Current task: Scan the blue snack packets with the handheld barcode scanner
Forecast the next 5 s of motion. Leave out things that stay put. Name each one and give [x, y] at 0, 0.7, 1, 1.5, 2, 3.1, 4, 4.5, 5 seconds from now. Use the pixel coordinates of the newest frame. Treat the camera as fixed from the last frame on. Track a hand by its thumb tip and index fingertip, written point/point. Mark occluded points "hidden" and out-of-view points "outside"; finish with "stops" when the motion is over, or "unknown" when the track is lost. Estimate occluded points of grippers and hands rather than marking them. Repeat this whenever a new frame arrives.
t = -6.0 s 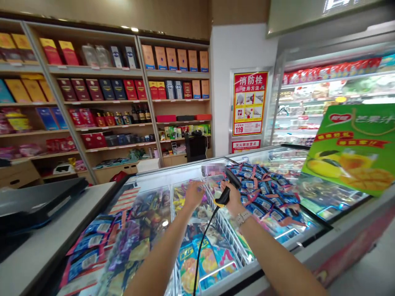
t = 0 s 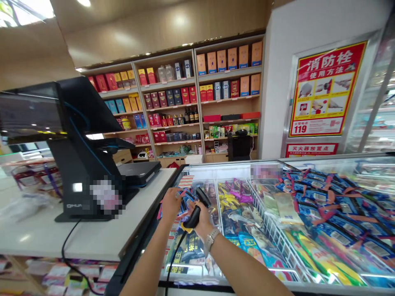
black and yellow handheld barcode scanner: [197, 210] [331, 201] [332, 201] [299, 200] [248, 201] [212, 195] [301, 193] [314, 200] [272, 196]
blue snack packet with pink ends: hidden hidden [305, 188] [255, 182] [222, 188] [191, 187] [196, 190] stops
blue snack packet with pink ends: hidden hidden hidden hidden hidden hidden hidden [295, 188] [230, 184]
left hand: [182, 195]/[184, 191] [287, 187]/[290, 186] [311, 188]/[306, 192] [255, 180]/[252, 182] [220, 188]/[219, 191] [190, 186]/[189, 181] [254, 179]/[255, 176] [298, 191]/[292, 189] [227, 182]/[222, 189]
right hand: [196, 200]/[196, 203] [326, 189]/[328, 190] [332, 192]/[330, 193] [296, 191]/[294, 193] [243, 204]/[247, 208] [210, 188]/[210, 190] [299, 185]/[300, 187] [313, 192]/[313, 195] [267, 187]/[268, 190]

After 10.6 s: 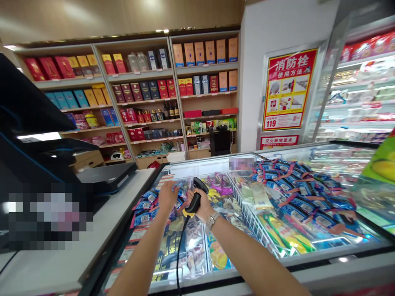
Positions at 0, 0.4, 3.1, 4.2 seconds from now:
black and yellow handheld barcode scanner: [197, 196] [263, 180] [220, 199] [262, 181]
blue snack packet with pink ends: hidden hidden [199, 185] [188, 193]
left hand: [178, 186]/[178, 183] [223, 171]/[224, 167] [194, 185]/[194, 186] [222, 174]/[224, 172]
right hand: [196, 190]/[196, 191] [262, 175]/[263, 175] [214, 192]/[214, 192] [259, 174]/[260, 173]

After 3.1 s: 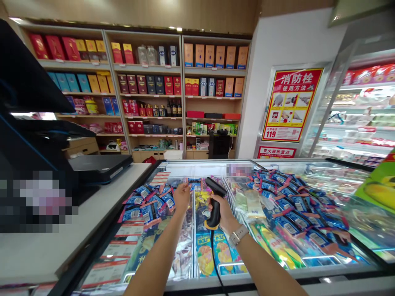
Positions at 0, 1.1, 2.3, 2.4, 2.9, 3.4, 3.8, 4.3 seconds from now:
black and yellow handheld barcode scanner: [215, 202] [258, 188] [233, 190] [228, 195] [227, 200] [224, 199] [187, 205] [172, 214]
blue snack packet with pink ends: [195, 185] [183, 192] hidden hidden hidden hidden hidden hidden
blue snack packet with pink ends: hidden hidden hidden [205, 189] [205, 190] [205, 190] [188, 193] [160, 196]
left hand: [190, 184]/[190, 185] [219, 177]/[221, 175] unknown
right hand: [210, 194]/[210, 194] [257, 182]/[258, 181] [228, 185]/[229, 187] [221, 190]/[223, 193] [222, 204]/[228, 209] [219, 191]/[220, 193] [186, 195]/[186, 197] [171, 203]/[171, 204]

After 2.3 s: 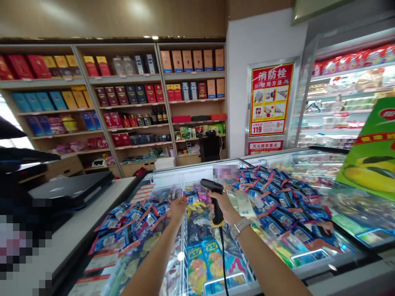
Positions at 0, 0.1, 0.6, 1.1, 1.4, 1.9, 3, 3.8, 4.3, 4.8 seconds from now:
black and yellow handheld barcode scanner: [215, 199] [210, 206] [210, 211] [206, 210] [167, 223] [151, 237] [266, 184] [208, 207] [208, 210] [197, 209]
blue snack packet with pink ends: hidden [190, 201] [190, 202] [189, 202] [171, 208] [139, 218] hidden hidden hidden hidden
blue snack packet with pink ends: hidden hidden hidden hidden hidden hidden [247, 176] [190, 199] [185, 197] [180, 195]
right hand: [210, 194]/[211, 196] [203, 200]/[205, 203] [206, 215]/[212, 221] [201, 202]/[202, 204] [166, 213]/[166, 214] [150, 224]/[150, 226] [267, 178]/[265, 180] [202, 200]/[203, 203] [202, 213]/[208, 221] [195, 199]/[195, 202]

